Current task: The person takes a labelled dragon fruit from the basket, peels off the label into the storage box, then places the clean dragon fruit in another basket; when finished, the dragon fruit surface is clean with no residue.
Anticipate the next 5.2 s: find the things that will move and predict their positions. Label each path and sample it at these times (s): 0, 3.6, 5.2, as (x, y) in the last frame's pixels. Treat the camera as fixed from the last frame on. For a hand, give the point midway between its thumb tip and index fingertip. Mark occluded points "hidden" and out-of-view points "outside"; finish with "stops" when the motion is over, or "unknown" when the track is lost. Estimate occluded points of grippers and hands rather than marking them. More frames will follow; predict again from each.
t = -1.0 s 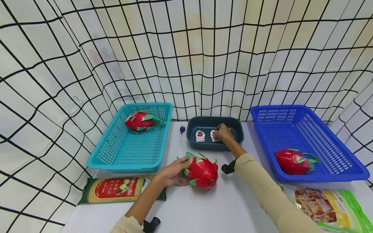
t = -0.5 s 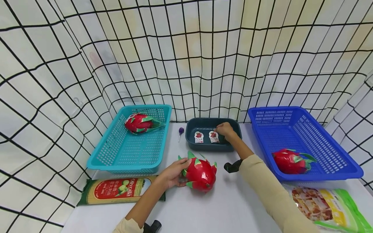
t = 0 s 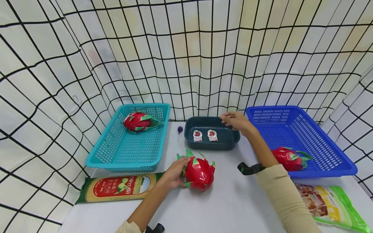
red dragon fruit: (199, 173) (283, 129) (291, 137)
left hand: (183, 158) (264, 122) (279, 131)

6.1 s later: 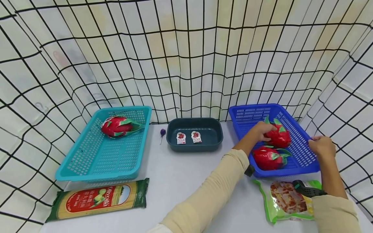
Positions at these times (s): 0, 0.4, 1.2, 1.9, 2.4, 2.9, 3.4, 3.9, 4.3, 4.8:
red dragon fruit: (117, 127) (117, 127) (117, 127) (117, 127) (117, 127) (117, 127) (117, 126) (120, 131) (124, 135) (127, 137)
white fruit label sticker: (105, 125) (105, 125) (105, 125) (105, 125) (105, 125) (106, 127) (107, 129) (107, 131) (115, 136) (119, 136)
left hand: (265, 128) (262, 124) (240, 131) (201, 134) (151, 112) unknown

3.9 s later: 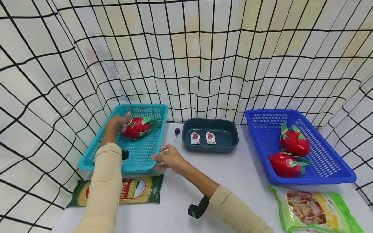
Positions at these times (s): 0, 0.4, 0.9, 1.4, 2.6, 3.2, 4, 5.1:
red dragon fruit: (137, 127) (141, 132) (143, 133) (146, 136) (135, 129) (155, 131) (200, 176) (204, 173)
white fruit label sticker: (125, 127) (133, 132) (136, 132) (140, 137) (135, 133) (158, 137) (205, 181) (211, 179)
left hand: (118, 116) (129, 123) (136, 126) (140, 128) (130, 120) (144, 121) (185, 164) (190, 164)
right hand: (149, 153) (148, 153) (149, 153) (149, 152) (149, 151) (176, 136) (199, 143) (203, 171)

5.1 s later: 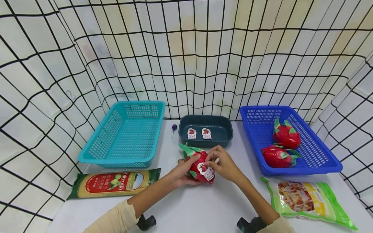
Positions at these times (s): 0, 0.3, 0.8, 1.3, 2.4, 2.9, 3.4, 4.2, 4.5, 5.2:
white fruit label sticker: (206, 171) (206, 172) (205, 172) (207, 170) (217, 130) (216, 133) stops
right hand: (199, 163) (198, 164) (199, 165) (203, 166) (212, 128) (211, 132) (212, 133) (215, 129) (214, 128) (215, 120)

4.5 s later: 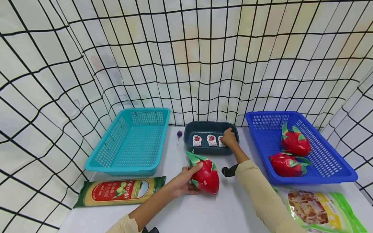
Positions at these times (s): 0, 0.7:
right hand: (219, 134) (220, 126)

